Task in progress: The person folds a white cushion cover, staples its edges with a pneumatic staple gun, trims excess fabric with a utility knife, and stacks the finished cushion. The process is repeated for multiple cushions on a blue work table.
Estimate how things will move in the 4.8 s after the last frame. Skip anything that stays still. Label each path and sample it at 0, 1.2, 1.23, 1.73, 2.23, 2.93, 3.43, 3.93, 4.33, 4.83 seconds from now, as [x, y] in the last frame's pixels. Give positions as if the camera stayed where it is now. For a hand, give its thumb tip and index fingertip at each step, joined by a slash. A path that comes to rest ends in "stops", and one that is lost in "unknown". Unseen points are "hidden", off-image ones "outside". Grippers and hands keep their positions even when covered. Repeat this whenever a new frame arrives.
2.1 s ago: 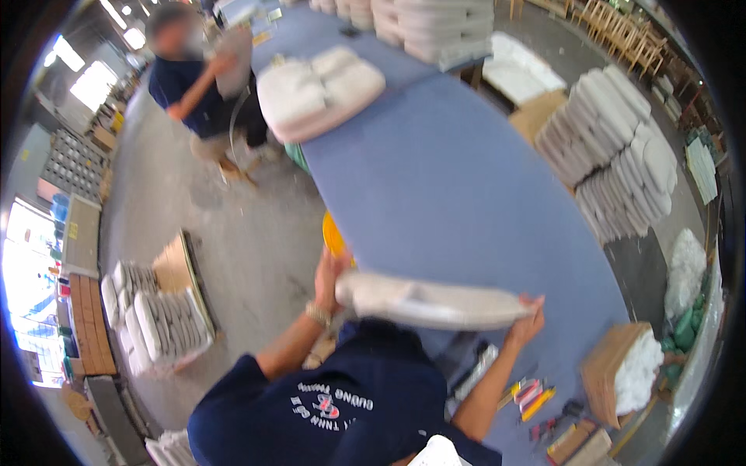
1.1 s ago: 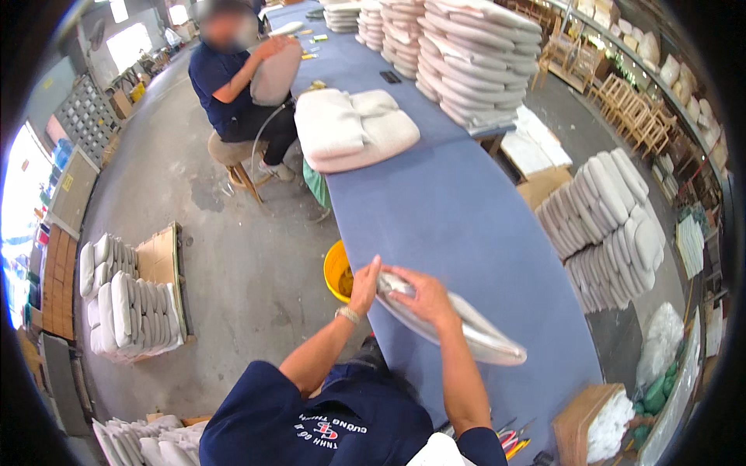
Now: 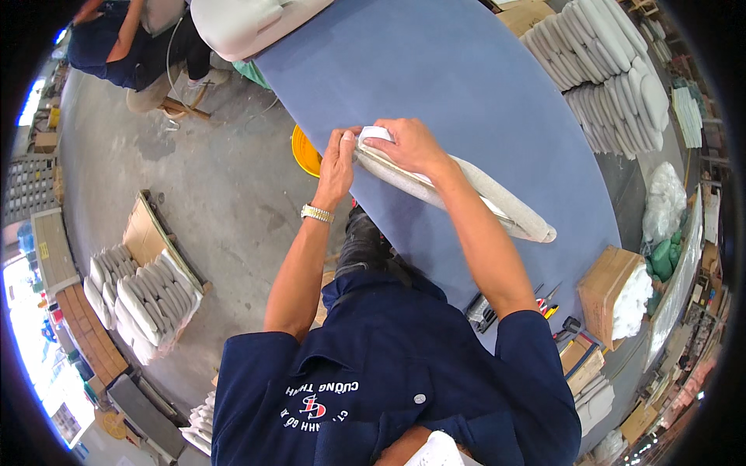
light grey cushion with white lining: [455, 190] [448, 203] [447, 205] [438, 214] [438, 209] [450, 202] [454, 187] [454, 192] [452, 199] [448, 199]
left hand: [346, 133]/[358, 135] [340, 153]/[352, 152] [340, 156]/[351, 154] [331, 159]/[341, 161] [331, 154]/[343, 159] [340, 152]/[347, 151] [352, 135]/[361, 137] [350, 139]/[362, 143] [348, 146]/[354, 144] [341, 144]/[351, 149]
right hand: [365, 143]/[370, 136] [353, 156]/[356, 152] [352, 158]/[355, 155] [355, 169]/[356, 162] [351, 159]/[351, 156] [367, 158]/[361, 138] [374, 143]/[369, 142] [375, 174]/[368, 149] [369, 159]/[363, 145] [365, 146]/[369, 148]

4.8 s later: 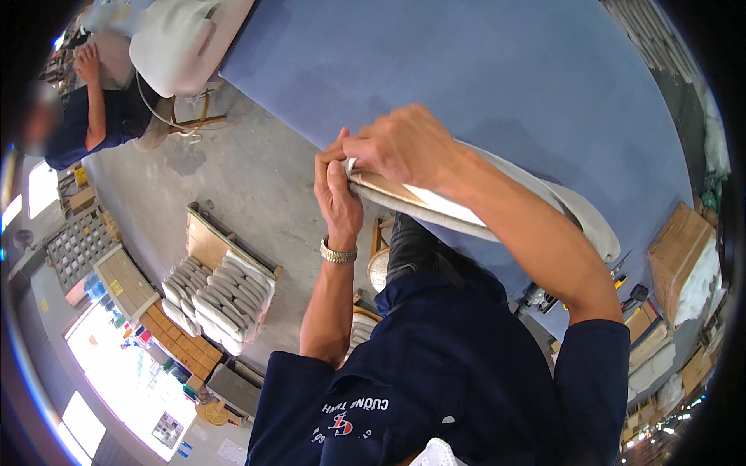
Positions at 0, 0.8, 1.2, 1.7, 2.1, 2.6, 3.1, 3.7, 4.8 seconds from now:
light grey cushion with white lining: [484, 198] [490, 191] [486, 191] [477, 183] [472, 179] [473, 177] [480, 203] [476, 211] [473, 200]
left hand: [330, 160]/[349, 155] [331, 166]/[335, 154] [330, 163]/[328, 150] [322, 155]/[340, 151] [333, 145]/[349, 137] [325, 149]/[337, 135] [324, 165]/[341, 152] [330, 177]/[345, 158] [319, 151]/[364, 138]
right hand: [358, 157]/[366, 155] [343, 173]/[340, 161] [339, 176]/[339, 165] [343, 163]/[340, 155] [338, 156]/[344, 146] [347, 154]/[348, 142] [358, 162]/[349, 154] [352, 176]/[358, 168] [369, 166]/[370, 144]

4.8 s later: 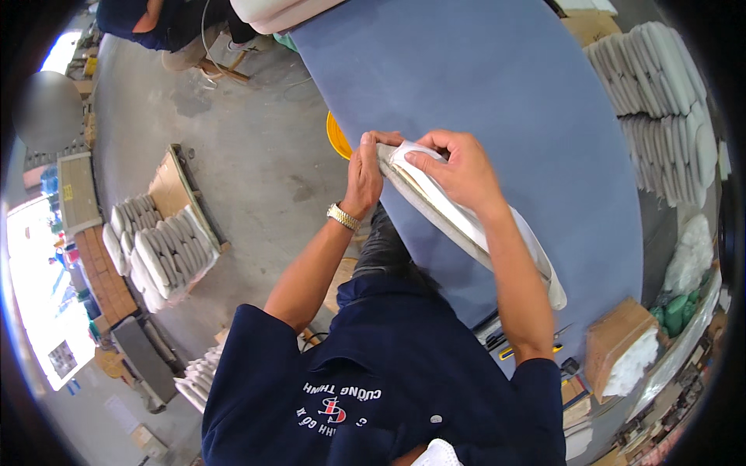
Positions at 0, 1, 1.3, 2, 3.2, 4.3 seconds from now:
light grey cushion with white lining: [472, 221] [443, 239] [431, 251] [478, 222] [456, 206] [243, 194]
left hand: [366, 132]/[400, 142] [344, 173]/[376, 170] [340, 182]/[352, 187] [313, 114]/[366, 123] [356, 121]/[382, 125] [209, 223]/[227, 228]
right hand: [406, 160]/[411, 145] [402, 289]/[399, 281] [526, 279]/[527, 276] [592, 301]/[569, 294] [503, 274]/[528, 258] [267, 156]/[285, 128]

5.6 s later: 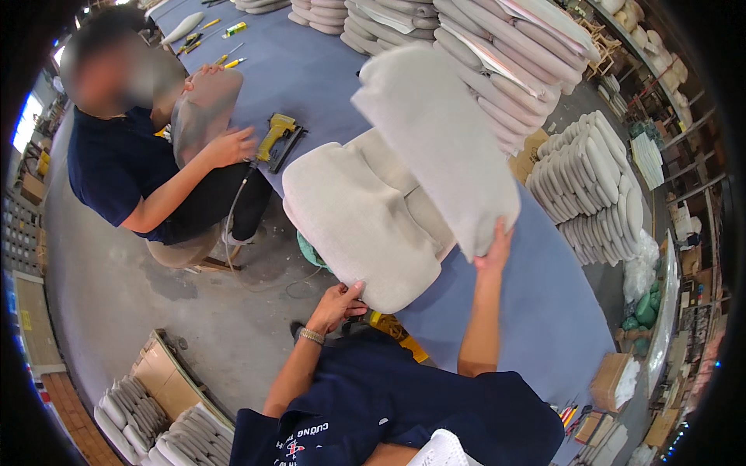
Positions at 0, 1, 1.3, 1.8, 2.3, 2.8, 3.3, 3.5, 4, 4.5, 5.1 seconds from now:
light grey cushion with white lining: [441, 146] [416, 166] [417, 171] [424, 169] stops
light grey cushion with loose cover flap: [530, 23] [530, 23] [530, 23] [530, 23] [528, 12] [595, 16] [618, 282] [460, 361] outside outside outside
left hand: [359, 281]/[361, 288] [331, 235]/[334, 252] [336, 231]/[328, 234] [393, 230]/[396, 209] [395, 230]/[400, 211] [399, 224]/[404, 208] [399, 230]/[404, 221] [405, 298]/[420, 312] [388, 420]/[386, 439] outside [468, 449]/[483, 438]
right hand: [500, 216]/[502, 209] [477, 221]/[484, 224] [468, 225]/[476, 234] [598, 75]/[599, 90] [606, 52]/[595, 59] unknown

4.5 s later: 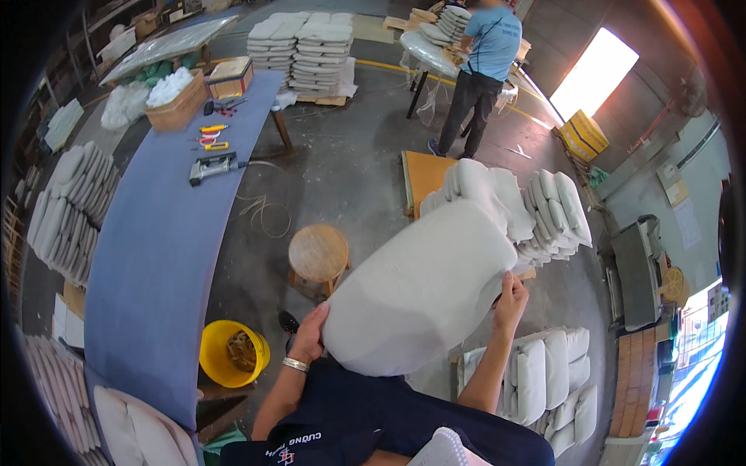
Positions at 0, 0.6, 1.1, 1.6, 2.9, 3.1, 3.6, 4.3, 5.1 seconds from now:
light grey cushion with loose cover flap: [417, 289] [289, 238] [144, 247] [151, 181] [171, 170] [204, 169] [201, 178] [105, 216] [92, 191]
left hand: [325, 303]/[337, 304] [233, 270]/[222, 258] [77, 240]/[78, 240] [120, 159]/[113, 160] [146, 184]/[144, 196] [196, 231]/[185, 233] [194, 254]/[186, 253] [84, 193]/[83, 189] [132, 152]/[126, 152]
right hand: [510, 271]/[499, 288] [366, 201]/[363, 217] [202, 210]/[207, 222] [141, 139]/[141, 145] [174, 137]/[174, 132] [217, 113]/[218, 122] [253, 99]/[235, 109] [139, 191]/[139, 191] [92, 145]/[91, 172]

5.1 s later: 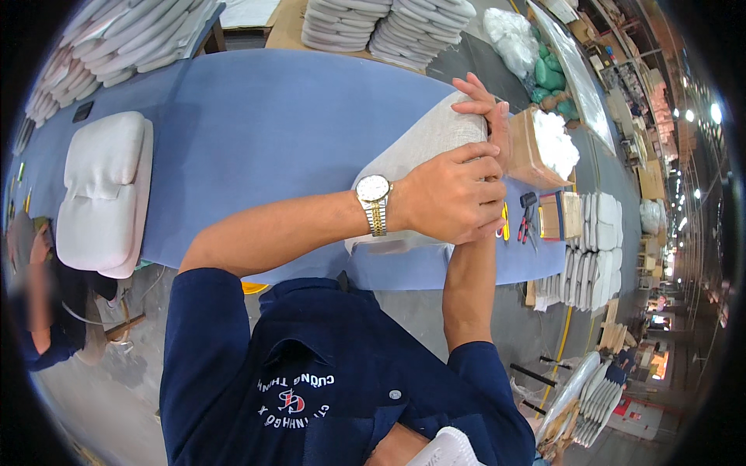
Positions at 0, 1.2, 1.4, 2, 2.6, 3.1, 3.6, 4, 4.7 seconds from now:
light grey cushion with loose cover flap: [420, 169] [387, 155] [402, 147] [464, 180] [451, 190] [404, 192] [360, 189] [324, 206] [353, 214]
left hand: [492, 222]/[492, 206] [404, 80]/[405, 105] [426, 80]/[419, 92] [433, 197]/[443, 143] [397, 221]/[392, 176] [402, 172]/[395, 115] [360, 170]/[350, 123] [267, 118]/[268, 131] [334, 74]/[320, 115]
right hand: [513, 111]/[458, 107] [399, 98]/[390, 94] [485, 102]/[474, 83] [538, 184]/[507, 164] [546, 165]/[517, 152] [453, 165]/[455, 139] [354, 207]/[402, 122] [330, 206]/[325, 170] [337, 168]/[328, 155]

